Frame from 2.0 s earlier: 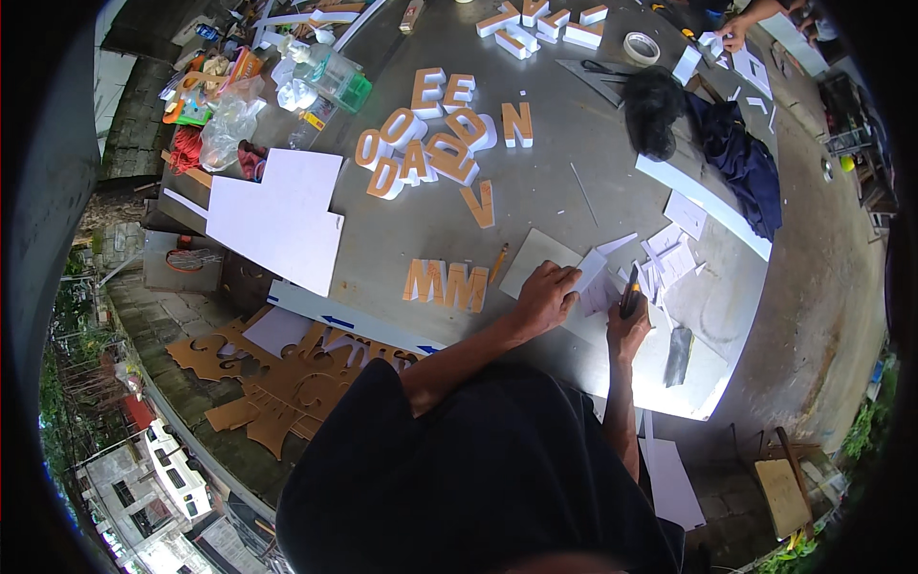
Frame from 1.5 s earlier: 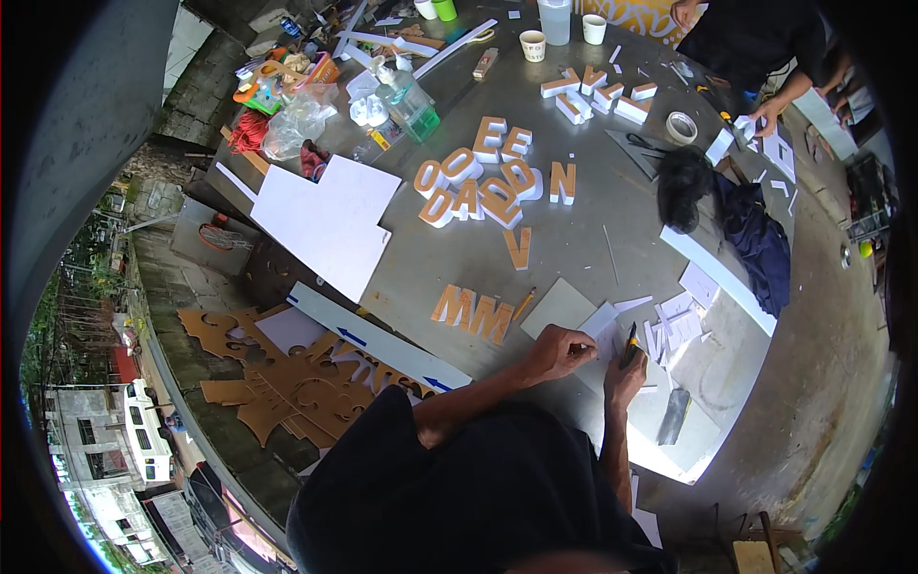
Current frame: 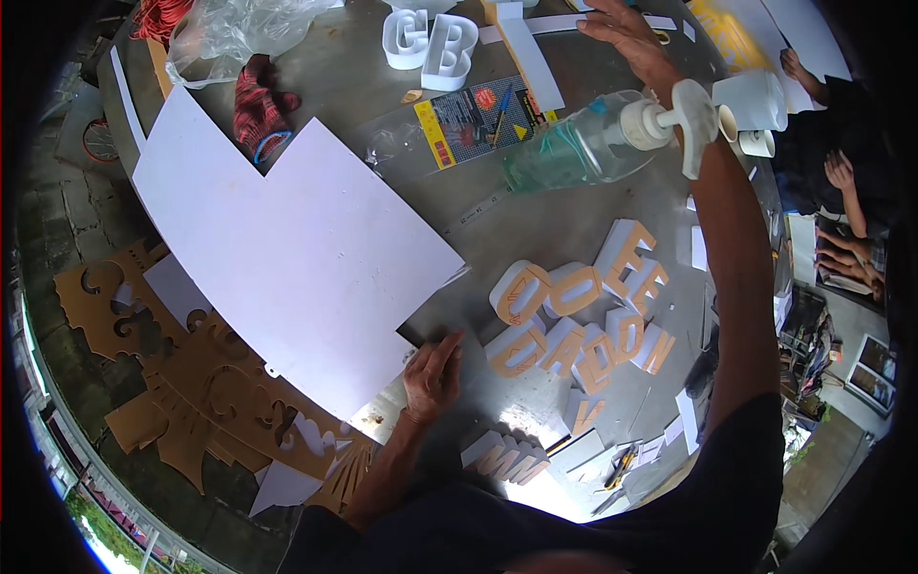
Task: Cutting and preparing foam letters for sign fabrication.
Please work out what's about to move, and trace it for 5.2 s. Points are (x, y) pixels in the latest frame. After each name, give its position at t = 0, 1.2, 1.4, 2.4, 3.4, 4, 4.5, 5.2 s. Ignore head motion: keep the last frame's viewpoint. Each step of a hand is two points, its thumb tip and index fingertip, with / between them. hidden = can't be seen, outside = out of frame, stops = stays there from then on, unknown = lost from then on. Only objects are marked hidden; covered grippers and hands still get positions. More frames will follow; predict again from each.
white glue squeeze bottle: hidden hidden hidden (613, 516) (619, 531) (606, 556) (615, 562) (616, 559)
white foam letter M cutout: (600, 471) (600, 471) (600, 471) (595, 462) (597, 532) (582, 550) (578, 547) (575, 547)
left hand: (454, 348)/(455, 332) (452, 329)/(451, 311) (521, 441)/(524, 427) (578, 463)/(599, 446) (596, 528)/(601, 513) (585, 545)/(590, 531) (581, 543)/(587, 530) (580, 543)/(581, 532)
right hand: (585, 30)/(593, 4) (751, 280)/(766, 260) (705, 426)/(719, 403) (605, 520)/(617, 504) (617, 536)/(621, 519) (597, 560)/(610, 548) (605, 566)/(621, 557) (608, 561)/(623, 554)

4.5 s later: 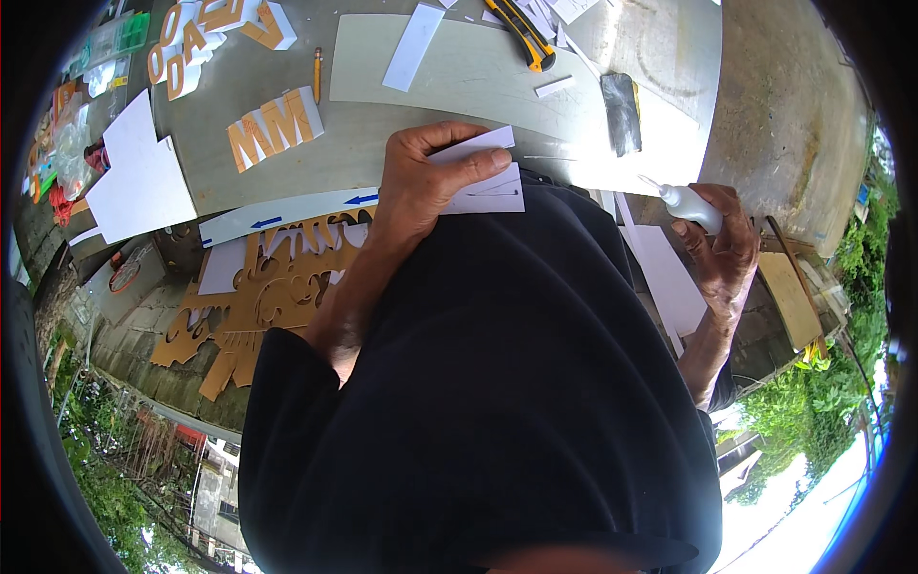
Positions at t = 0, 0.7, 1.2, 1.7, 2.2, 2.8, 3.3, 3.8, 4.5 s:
white glue squeeze bottle: (691, 207) (683, 194) (680, 191) (679, 193) (680, 198) (677, 198) (675, 200) (682, 192) (690, 181)
left hand: (501, 164)/(499, 133) (505, 167)/(498, 146) (508, 167)/(501, 147) (509, 166)/(500, 148) (509, 169)/(501, 152) (508, 168)/(500, 154) (506, 171)/(499, 153) (508, 169)/(498, 153) (506, 170)/(493, 135)

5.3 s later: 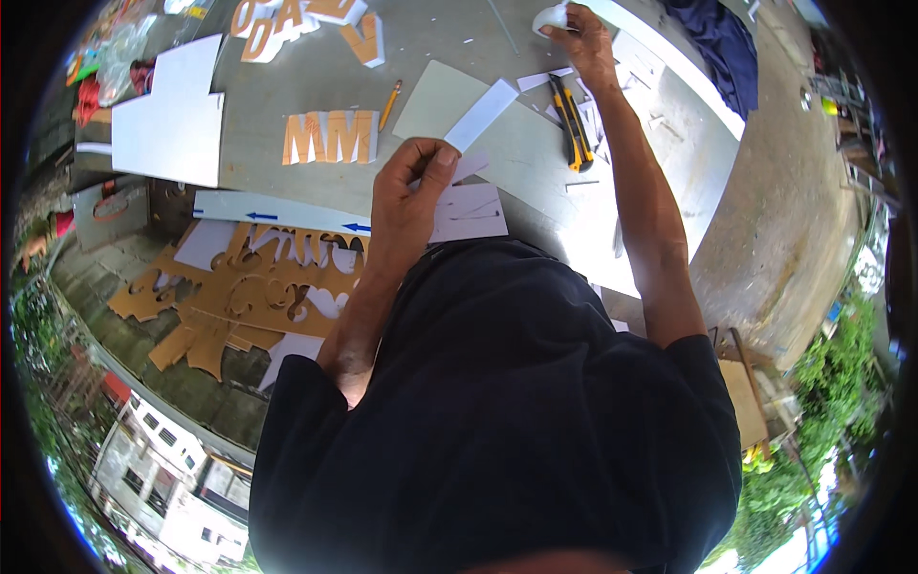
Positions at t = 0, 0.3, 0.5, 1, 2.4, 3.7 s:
white glue squeeze bottle: (552, 20) (541, 17) (532, 21) hidden hidden hidden
white foam letter M cutout: (468, 199) (460, 187) (482, 189) (519, 208) (534, 197) (547, 208)
left hand: (446, 154)/(452, 160) (440, 132)/(447, 142) (472, 131)/(475, 140) (529, 155)/(525, 162) (513, 205)/(488, 118) (542, 227)/(521, 127)
right hand: (541, 31)/(552, 12) (543, 29)/(561, 11) (549, 122)/(555, 86) (545, 195)/(550, 158) (573, 203)/(584, 170) (580, 214)/(596, 193)

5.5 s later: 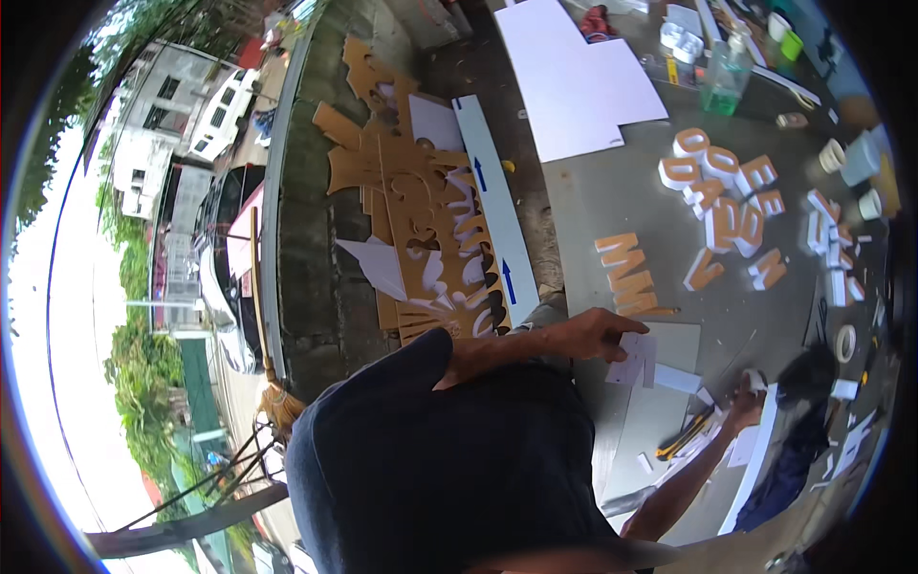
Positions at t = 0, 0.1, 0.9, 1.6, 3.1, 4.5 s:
white glue squeeze bottle: (755, 383) (754, 370) (791, 158) hidden hidden hidden
white foam letter M cutout: (631, 360) (627, 349) (606, 246) (613, 199) (647, 404) (668, 404)
left hand: (621, 361)/(644, 331) (613, 349)/(634, 320) (590, 242)/(603, 222) (597, 199)/(597, 179) (641, 398)/(663, 382) (645, 379)/(664, 367)
right hand: (748, 376)/(754, 376) (747, 361)/(752, 368) (781, 153)/(790, 163) (778, 119)/(780, 113) (633, 477)/(639, 474) (668, 434)/(689, 436)

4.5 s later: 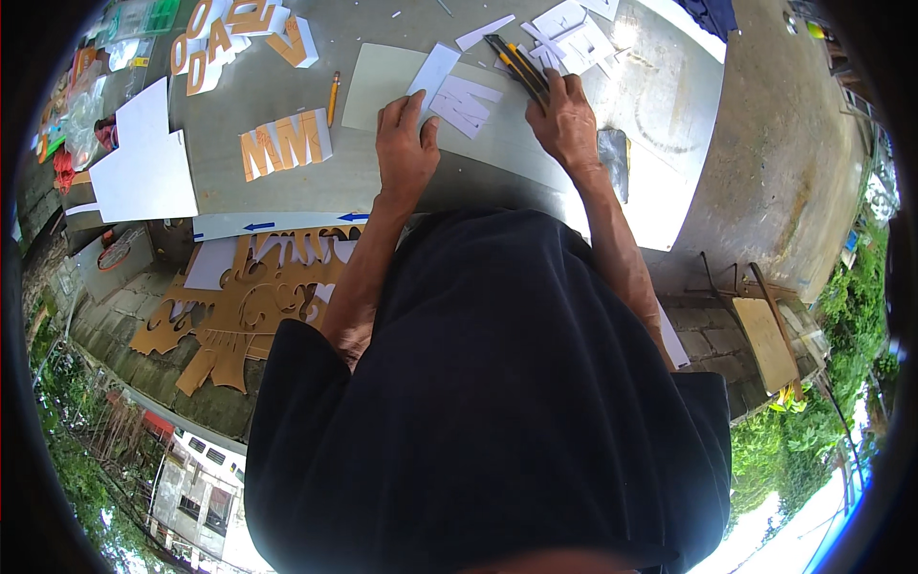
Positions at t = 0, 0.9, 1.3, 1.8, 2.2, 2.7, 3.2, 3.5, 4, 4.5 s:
yellow and black utility knife: (524, 72) (580, 146) (498, 95) (496, 97) (520, 99) (537, 119) (530, 112) stops
pale blue straightedge strip: (432, 76) (408, 113) (412, 125) (414, 125) (430, 116) (449, 119) (455, 121) stops
left hand: (436, 120)/(424, 93) (409, 120)/(395, 109) (418, 131)/(385, 100) (421, 132)/(396, 105) (437, 125)/(411, 87) (455, 132)/(428, 98) (472, 135)/(444, 92) unknown
right hand: (532, 100)/(549, 71) (554, 149)/(560, 147) (501, 107)/(513, 82) (496, 110)/(512, 81) (506, 114)/(531, 90) (528, 119)/(541, 116) (526, 107)/(529, 103) stops

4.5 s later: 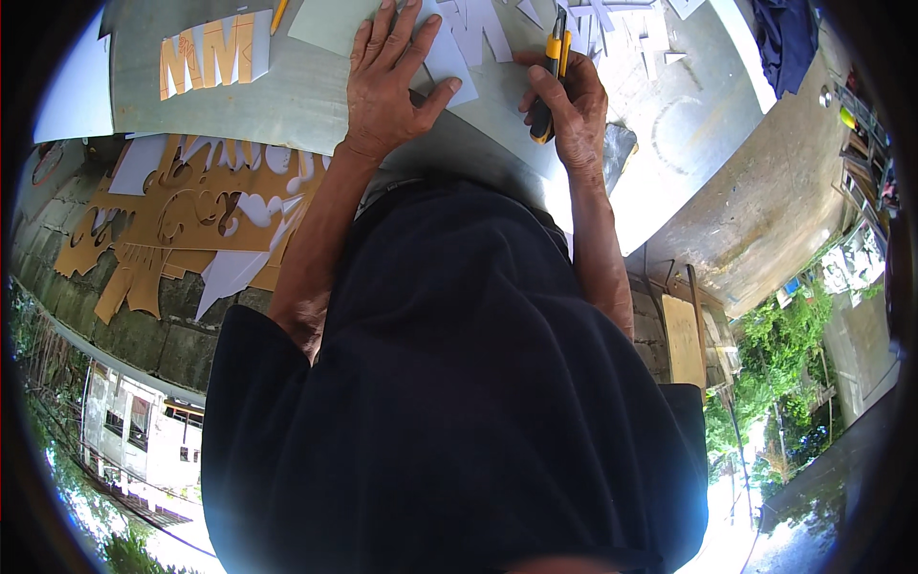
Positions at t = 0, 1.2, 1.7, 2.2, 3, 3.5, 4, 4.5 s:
yellow and black utility knife: (551, 79) (547, 76) (492, 78) (482, 75) (477, 71) (468, 68) (463, 63) (457, 53)
left hand: (458, 77)/(446, 18) (459, 73)/(448, 23) (455, 65)/(433, 26) (464, 62)/(434, 26) (463, 63)/(436, 27) (446, 70)/(443, 29) (437, 71)/(441, 28) (434, 67)/(440, 28)
right hand: (534, 69)/(541, 64) (527, 71)/(544, 65) (485, 103)/(504, 77) (477, 101)/(494, 74) (477, 101)/(492, 77) (483, 114)/(492, 75) (472, 109)/(486, 88) (468, 104)/(481, 82)

